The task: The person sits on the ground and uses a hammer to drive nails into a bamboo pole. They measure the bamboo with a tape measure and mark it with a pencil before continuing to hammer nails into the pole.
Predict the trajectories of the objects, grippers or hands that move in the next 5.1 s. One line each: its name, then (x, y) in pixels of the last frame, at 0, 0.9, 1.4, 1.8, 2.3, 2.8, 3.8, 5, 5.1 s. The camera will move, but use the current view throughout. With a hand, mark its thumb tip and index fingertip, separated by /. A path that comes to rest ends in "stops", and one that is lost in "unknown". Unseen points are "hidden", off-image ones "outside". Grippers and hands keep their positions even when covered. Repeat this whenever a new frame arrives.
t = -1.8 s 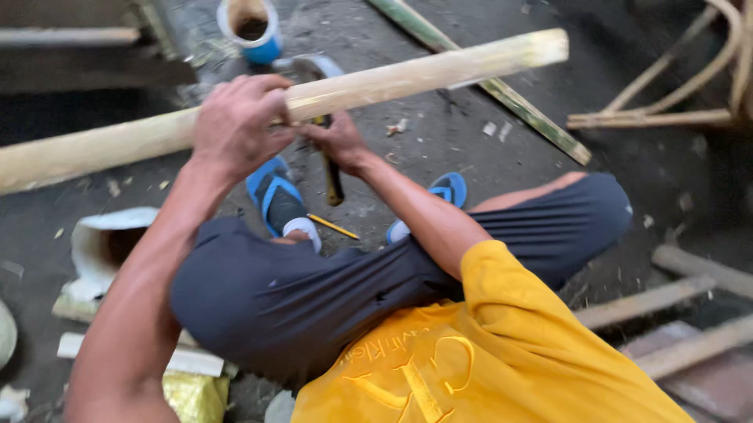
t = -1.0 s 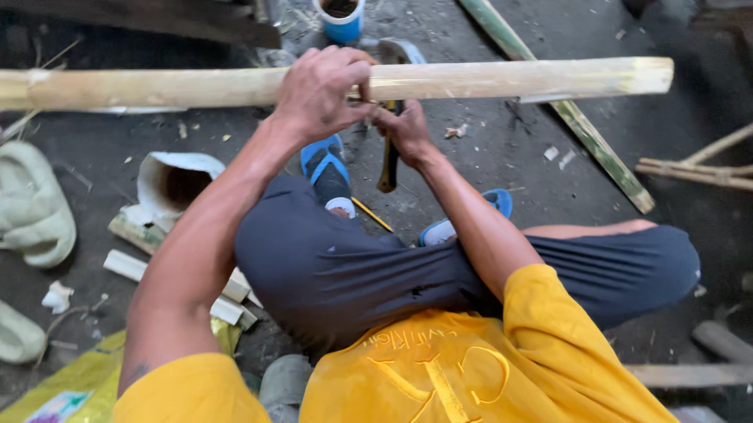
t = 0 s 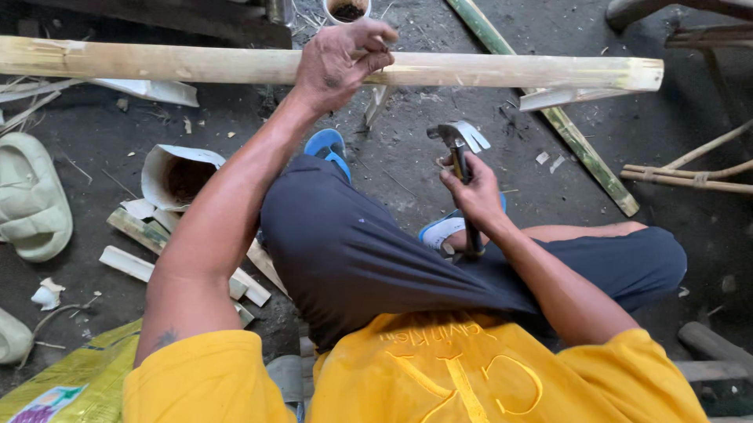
pale split bamboo frame with short legs: (329, 67) (345, 66) (340, 65) (339, 64) (326, 63) (306, 59) (266, 70) stops
claw hammer with yellow and black handle: (464, 176) (463, 111) (445, 89) (457, 80) (488, 60) (548, 93) (375, 66) (355, 63) (356, 65)
left hand: (388, 58)/(391, 35) (400, 71)/(400, 63) (400, 68)/(398, 61) (397, 91)/(395, 44) (392, 90)/(389, 49) (392, 89)/(385, 46) (218, 153)/(215, 142) (206, 201)/(213, 205) (208, 204)/(211, 205)
right hand: (442, 168)/(448, 153) (465, 139)/(471, 83) (460, 135)/(460, 74) (458, 121)/(472, 56) (490, 133)/(512, 85) (473, 124)/(492, 68) (378, 99)/(384, 84) (357, 98)/(354, 75) (353, 95)/(353, 75)

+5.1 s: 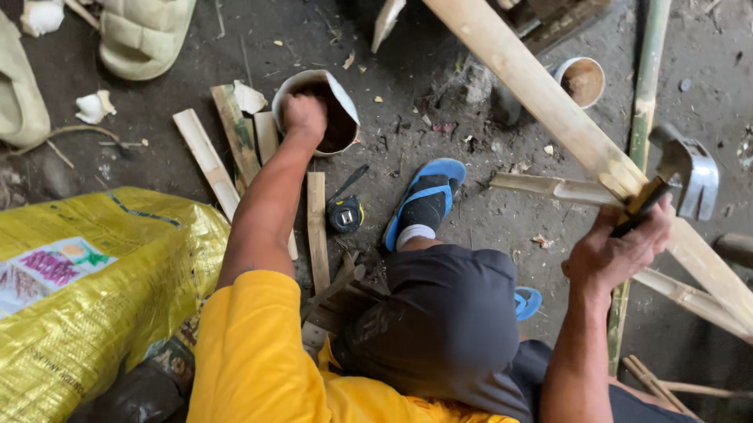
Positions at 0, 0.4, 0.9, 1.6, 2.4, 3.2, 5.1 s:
pale split bamboo frame with short legs: (547, 100) (557, 116) (610, 149) (665, 204) (668, 207) (658, 197) outside
claw hammer with yellow and black handle: (653, 197) (629, 187) (639, 204) (668, 289) outside outside (531, 270)
left hand: (313, 108)/(312, 108) (321, 106)/(310, 104) (378, 112)/(383, 109) (709, 242)/(719, 239) (706, 243)/(714, 241) (694, 239)/(702, 238) outside
right hand: (610, 208)/(638, 200) (596, 204)/(632, 191) (653, 230)/(686, 218) (712, 356)/outside outside outside (532, 266)/(535, 256)

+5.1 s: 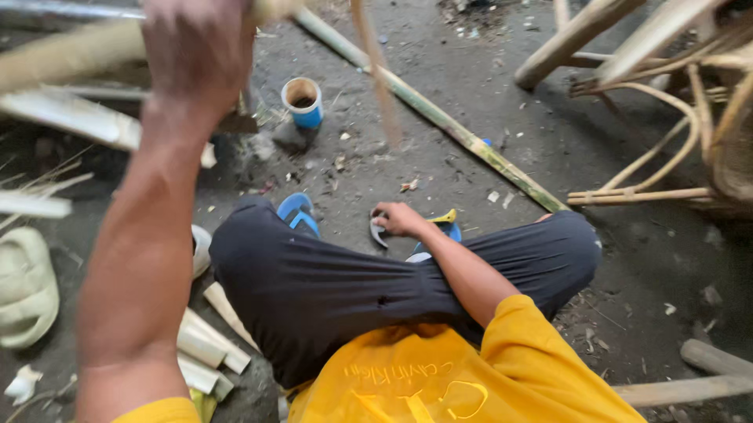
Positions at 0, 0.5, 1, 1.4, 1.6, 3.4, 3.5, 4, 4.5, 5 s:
pale split bamboo frame with short legs: (129, 41) (188, 113) (215, 145) (209, 193) (261, 172) (271, 167) stops
green bamboo pole: (429, 112) (429, 112) (429, 112) (429, 112) (429, 112) hidden (299, 76) (261, 160) (298, 156) (229, 184)
right hand: (376, 223)/(376, 215) (400, 172)/(420, 159) (518, 107)/(501, 106) (499, 90)/(506, 90) (500, 84)/(527, 77) unknown

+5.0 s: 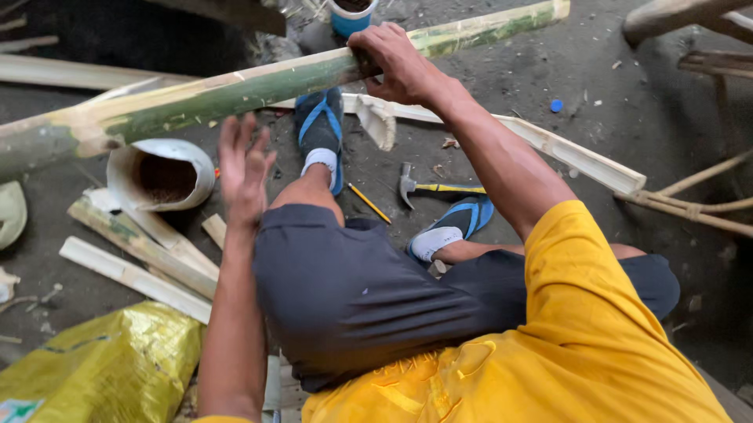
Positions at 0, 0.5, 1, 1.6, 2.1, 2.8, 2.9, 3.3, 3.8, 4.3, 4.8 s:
green bamboo pole: (259, 88) (246, 135) (272, 134) (272, 134) (272, 134) (300, 146) (307, 145) (312, 135) (317, 130) (321, 127) (301, 129)
black and yellow tape measure: (253, 237) (253, 237) (253, 206) (252, 139) (383, 80) (296, 145) (297, 143) (297, 141) (298, 143) (301, 142) (242, 180)
yellow pencil: (369, 203) (369, 203) (385, 159) (427, 39) (422, 47) outside outside (429, 49) (420, 50) (418, 51) (448, 15)
left hand: (248, 159)/(233, 131) (217, 147)/(227, 142) (276, 189)/(266, 180) (225, 141)/(255, 109) (417, 72)/(389, 48) (311, 94)/(295, 98) (307, 90)/(293, 95) (297, 91)/(283, 98) (295, 93)/(281, 101) (296, 92)/(284, 100) (235, 137)/(220, 136)
right hand: (370, 84)/(353, 50) (372, 181)/(376, 174) (377, 194)/(382, 185) (430, 52)/(419, 38) (432, 63)/(435, 56) unknown

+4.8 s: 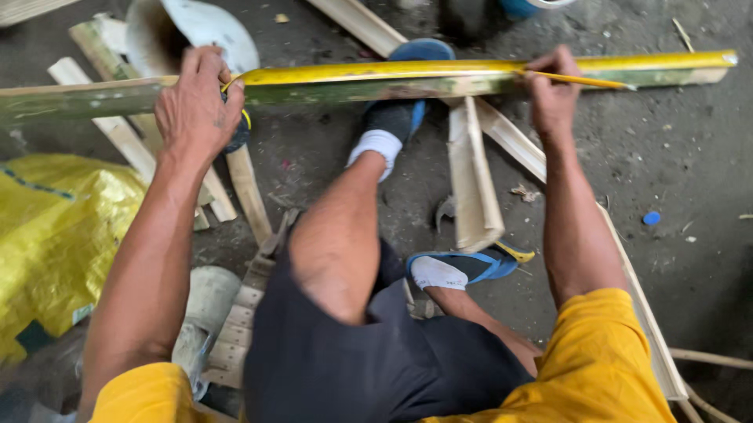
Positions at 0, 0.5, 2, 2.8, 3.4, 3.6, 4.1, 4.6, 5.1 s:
green bamboo pole: (341, 88) (283, 90) (259, 95) (277, 108) (277, 108) (277, 108) (277, 108) (328, 101) (431, 209)
black and yellow tape measure: (235, 129) (192, 141) (198, 130) (239, 176) (289, 211) (288, 215) (290, 205) (278, 196) (278, 196)
yellow pencil: (576, 80) hidden (303, 101) (416, 180) hidden hidden hidden hidden hidden
white cut plastic nail container: (188, 41) (188, 41) (188, 41) (188, 41) (188, 41) (188, 41) (188, 41) (188, 41) (195, 58)
left hand: (246, 85)/(229, 74) (195, 93)/(172, 85) (203, 91)/(204, 75) (271, 141)/(271, 126) (320, 179)/(321, 166) (316, 182)/(316, 173) (303, 175)/(289, 157) (252, 142)/(214, 106) (221, 105)/(234, 108)

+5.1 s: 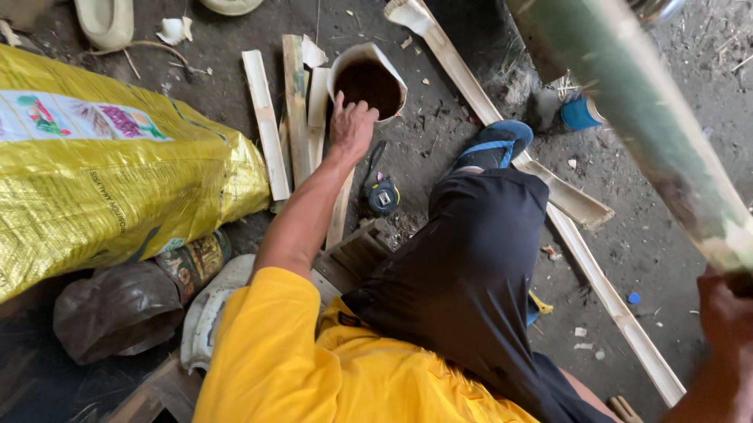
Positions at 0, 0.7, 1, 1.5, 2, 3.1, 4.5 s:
claw hammer with yellow and black handle: (538, 302) (538, 302) (538, 302) (538, 302) (538, 302) outside (680, 416)
green bamboo pole: (659, 141) (614, 197) (624, 202) (640, 224) (639, 238) (561, 194) (680, 279)
white cut plastic nail container: (368, 85) (385, 127) (385, 130) (406, 114) stops
left hand: (368, 121)/(371, 127) (382, 120)/(380, 122) (382, 126)/(380, 125) (404, 124)/(405, 124) (669, 183)/(673, 176) (614, 143)/(612, 130) (652, 164)/(650, 154)
right hand: (686, 275)/(706, 263) (665, 331)/(702, 331) (652, 319)/(685, 316) (613, 263)/(650, 243) (645, 289)/(698, 280) (625, 422)/outside (723, 417)/(707, 416)

